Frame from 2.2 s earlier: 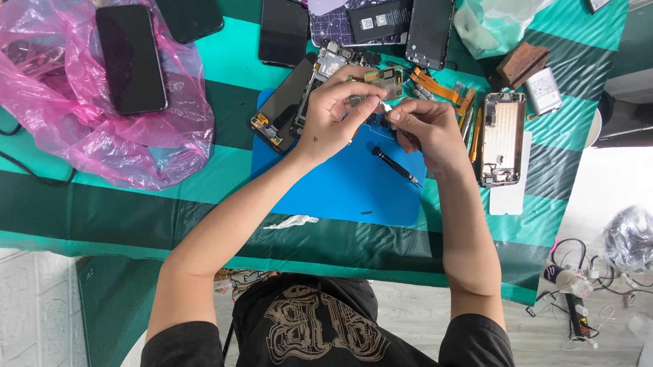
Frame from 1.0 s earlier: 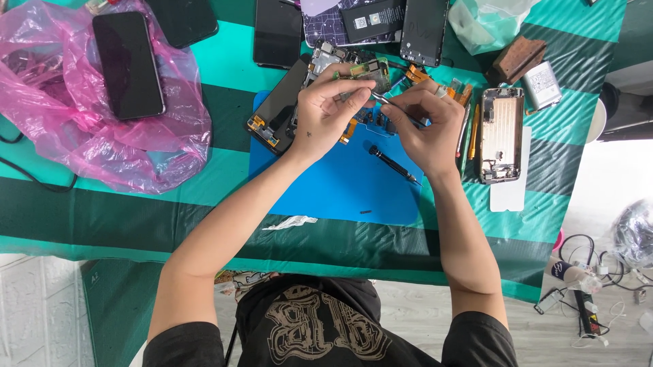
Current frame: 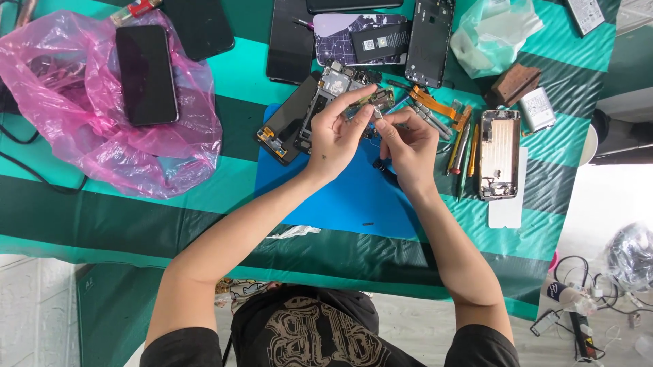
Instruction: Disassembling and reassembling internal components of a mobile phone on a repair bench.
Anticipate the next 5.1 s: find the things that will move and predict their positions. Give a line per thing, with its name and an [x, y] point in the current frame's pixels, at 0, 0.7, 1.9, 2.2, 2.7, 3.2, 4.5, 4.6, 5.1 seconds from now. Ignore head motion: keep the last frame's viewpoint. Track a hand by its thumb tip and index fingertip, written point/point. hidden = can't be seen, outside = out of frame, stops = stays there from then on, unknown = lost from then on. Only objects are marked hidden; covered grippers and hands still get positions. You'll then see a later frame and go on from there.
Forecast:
green phone motherboard: [369, 103] [370, 105] [369, 103] [370, 104] [370, 107] [372, 109] [366, 121] stops
metal tweezers: [383, 118] [383, 118] [378, 121] [383, 119] [384, 118] [386, 119] [410, 119] [410, 117] [413, 112]
left hand: [370, 108]/[376, 84] [366, 110]/[371, 91] [361, 102]/[366, 86] [362, 105]/[368, 90] [368, 110]/[373, 95] [371, 111]/[376, 96] [371, 115]/[377, 106] stops
right hand: [378, 121]/[377, 123] [380, 121]/[378, 123] [372, 124]/[374, 123] [376, 121]/[381, 120] [380, 118]/[386, 119] [379, 119]/[386, 121] [396, 111]/[402, 114] [398, 111]/[403, 111] [403, 107]/[405, 109]

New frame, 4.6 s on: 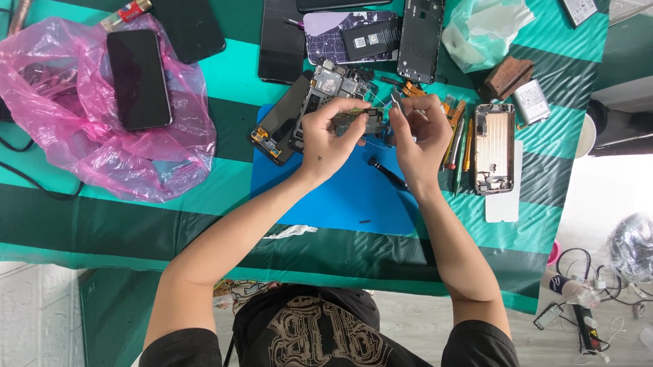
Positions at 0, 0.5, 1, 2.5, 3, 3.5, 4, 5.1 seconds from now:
green phone motherboard: [359, 120] [359, 117] [348, 95] [358, 100] [365, 107] [426, 67] [438, 60] [422, 67]
metal tweezers: [403, 114] [406, 108] [428, 103] hidden hidden hidden hidden hidden
left hand: [365, 114]/[372, 106] [365, 111]/[369, 102] [342, 91]/[346, 79] [349, 112]/[356, 72] [358, 117]/[359, 78] [349, 94]/[354, 90] [385, 151]/[392, 143] [372, 123]/[378, 117]
right hand: [391, 108]/[396, 108] [396, 105]/[398, 106] [416, 88]/[424, 88] [387, 118]/[387, 84] [377, 120]/[383, 88] [419, 84]/[454, 62] [434, 79]/[473, 56] [409, 87]/[453, 63]

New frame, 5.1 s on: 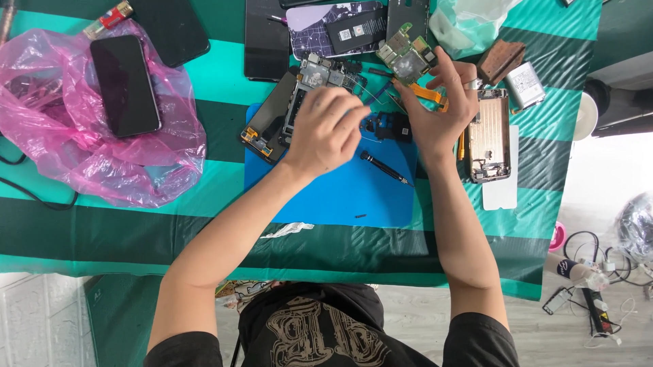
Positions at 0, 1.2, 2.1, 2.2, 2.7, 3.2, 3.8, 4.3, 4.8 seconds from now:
green phone motherboard: [407, 56] [375, 78] [424, 70] [421, 75] [438, 90] [423, 92] [383, 108] [373, 106] [371, 96]
silver phone midframe: [309, 90] [309, 90] [309, 90] [320, 120] [354, 121] [367, 138] [385, 139] [375, 143] [370, 135]
left hand: [360, 117]/[366, 111] [346, 103]/[349, 75] [321, 84]/[296, 60] [315, 82]/[297, 53] [323, 77]/[322, 67] [344, 99]/[349, 92] [359, 103]/[375, 94] [347, 102]/[365, 95] [348, 99]/[354, 75]
right hand: [396, 77]/[437, 50] [373, 102]/[400, 66] [424, 85]/[445, 52] [427, 92]/[439, 57] [469, 87]/[418, 61] [433, 70]/[410, 77] [362, 119]/[392, 87] [362, 122]/[376, 99] [369, 117]/[399, 74]

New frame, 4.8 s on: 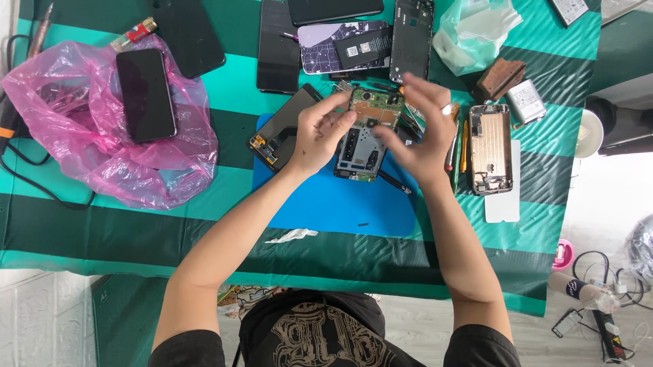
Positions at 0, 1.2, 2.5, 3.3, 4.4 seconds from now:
left hand: [353, 110]/[358, 88] [357, 117]/[353, 92] [354, 114]/[362, 111] [361, 119]/[362, 129] [369, 121]/[362, 128]
right hand: [372, 127]/[400, 87] [377, 126]/[392, 100] [381, 118]/[386, 110] [364, 128]/[380, 103] [371, 121]/[379, 114]

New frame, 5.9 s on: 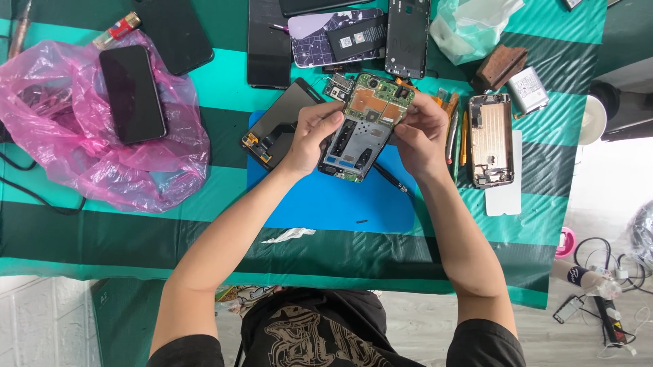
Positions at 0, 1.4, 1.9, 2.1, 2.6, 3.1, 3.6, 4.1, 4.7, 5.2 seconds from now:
green phone motherboard: [380, 101] [380, 96] [368, 91] [369, 92] [363, 93] [362, 96] [363, 92] [376, 86] [373, 89] [299, 30]
silver phone midframe: [365, 127] [367, 125] [356, 121] [357, 122] [350, 122] [348, 124] [351, 122] [365, 117] [363, 118] [308, 68]
left hand: [341, 110]/[349, 126] [350, 118]/[364, 115] [348, 101]/[356, 91] [349, 102]/[357, 93] [342, 100]/[347, 103] [339, 98]/[342, 104] [344, 99]/[346, 100] [349, 110]/[356, 91] [353, 117]/[356, 89] [294, 70]/[293, 41]
right hand: [391, 124]/[396, 96] [395, 116]/[412, 72] [376, 114]/[398, 73] [373, 117]/[398, 74] [370, 114]/[395, 78] [368, 119]/[394, 86] [374, 117]/[393, 80] [385, 109]/[408, 71] [383, 110]/[407, 70] [377, 106]/[374, 112]

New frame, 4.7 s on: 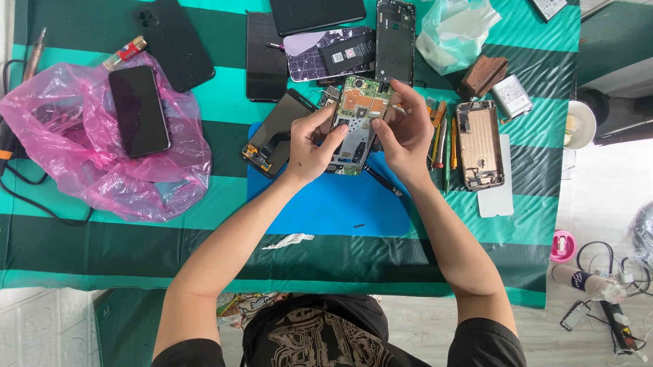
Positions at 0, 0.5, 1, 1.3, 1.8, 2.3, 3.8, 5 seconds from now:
green phone motherboard: [364, 99] [293, 47] [294, 56] [296, 57] [298, 57] [331, 72] [277, 56] hidden
silver phone midframe: [356, 126] [302, 81] [302, 88] [304, 89] [306, 88] [329, 103] [292, 90] [287, 93]
short orange flex cable: hidden [336, 148] [336, 148] [333, 149] [336, 154] [355, 121] [336, 169] [336, 169]
left hand: [346, 125]/[348, 100] [289, 83]/[288, 57] [292, 86]/[287, 64] [294, 88]/[289, 67] [297, 89]/[290, 66] [319, 102]/[324, 85] [281, 92]/[262, 66] [263, 87]/[243, 57]
right hand: [374, 118]/[394, 80] [368, 115]/[366, 120] [342, 143]/[343, 137] [336, 150]/[336, 138] [337, 154]/[344, 150] [359, 129]/[365, 126] [343, 157]/[341, 158] [384, 135]/[369, 128]

